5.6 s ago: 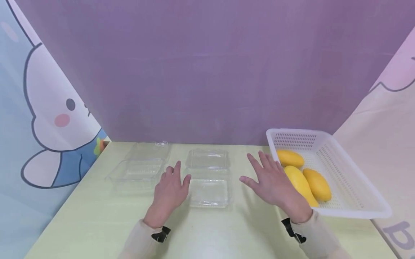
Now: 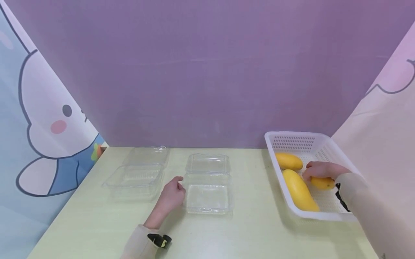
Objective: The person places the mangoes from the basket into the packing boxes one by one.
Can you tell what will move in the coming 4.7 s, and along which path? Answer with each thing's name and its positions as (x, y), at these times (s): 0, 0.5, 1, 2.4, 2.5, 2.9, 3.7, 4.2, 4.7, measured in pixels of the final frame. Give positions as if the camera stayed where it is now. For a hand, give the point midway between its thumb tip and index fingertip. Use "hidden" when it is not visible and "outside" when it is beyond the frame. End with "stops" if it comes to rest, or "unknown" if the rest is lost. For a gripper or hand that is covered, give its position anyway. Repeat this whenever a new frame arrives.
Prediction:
small yellow mango: (320, 181) (321, 175) (316, 169) (289, 160) (287, 161) (280, 162) (255, 166) (244, 171) (231, 177)
right hand: (307, 175) (306, 169) (302, 164) (278, 155) (276, 156) (268, 154) (245, 158) (234, 164) (223, 169)

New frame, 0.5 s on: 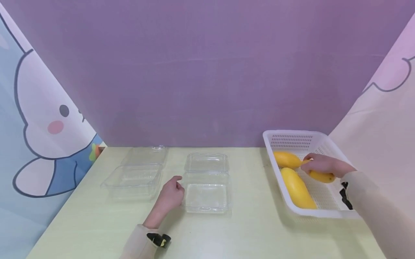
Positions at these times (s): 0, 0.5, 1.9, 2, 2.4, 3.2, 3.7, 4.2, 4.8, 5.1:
small yellow mango: (319, 173) (314, 167) (287, 159) (285, 159) (278, 160) (254, 165) (242, 170) (230, 176) (217, 182) (211, 186)
right hand: (304, 167) (299, 162) (276, 154) (274, 154) (266, 153) (243, 157) (232, 163) (221, 168) (208, 175) (202, 179)

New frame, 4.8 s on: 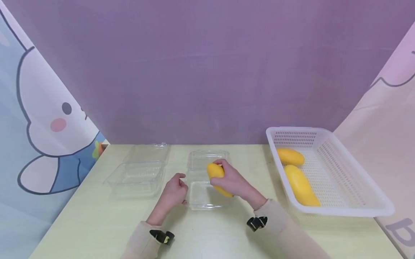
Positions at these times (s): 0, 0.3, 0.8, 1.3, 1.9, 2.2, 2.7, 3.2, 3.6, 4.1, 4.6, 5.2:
small yellow mango: (220, 180) (214, 184) (207, 187) (200, 189) (198, 190) (198, 190) (200, 191) stops
right hand: (211, 173) (205, 177) (199, 182) (193, 187) (191, 185) (192, 184) (194, 182) (198, 180) (207, 175) (222, 166) (240, 156) (256, 146)

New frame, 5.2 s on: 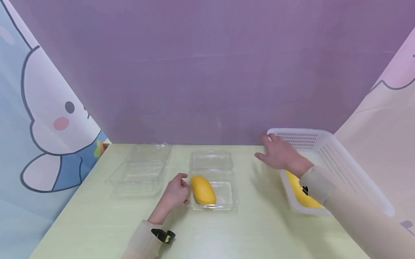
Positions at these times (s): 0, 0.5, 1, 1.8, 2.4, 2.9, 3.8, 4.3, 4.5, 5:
small yellow mango: (291, 159) (291, 159) (291, 159) (292, 159) (296, 158) (302, 162) (303, 161) (303, 158) (301, 155) (291, 151)
right hand: (257, 147) (271, 140) (280, 139) (280, 153) (287, 157) (294, 162) (290, 154) (292, 153) (291, 151) (281, 147)

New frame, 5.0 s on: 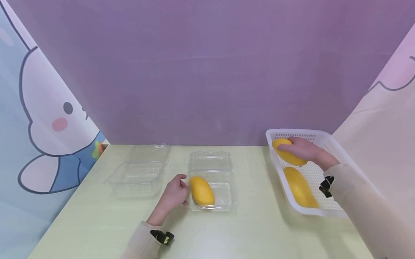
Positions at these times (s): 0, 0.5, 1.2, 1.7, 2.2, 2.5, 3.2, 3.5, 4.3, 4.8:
small yellow mango: (289, 152) (281, 153) (276, 151) (268, 157) (260, 165) (258, 168) (243, 170) (239, 170) (227, 176) (222, 179)
right hand: (280, 148) (272, 150) (266, 147) (260, 152) (252, 157) (250, 161) (238, 162) (233, 163) (221, 169) (216, 172)

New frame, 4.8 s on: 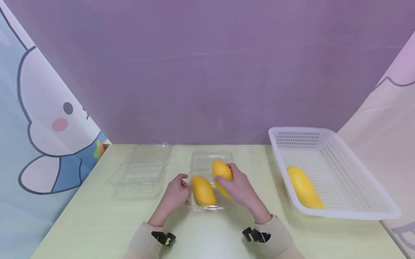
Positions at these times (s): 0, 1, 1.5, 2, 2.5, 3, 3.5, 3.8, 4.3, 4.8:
small yellow mango: (224, 179) (218, 185) (219, 186) (220, 187) (221, 188) stops
right hand: (218, 173) (212, 182) (215, 179) (214, 181) (214, 182) (225, 168) (233, 165) (231, 168) (232, 163) (232, 156)

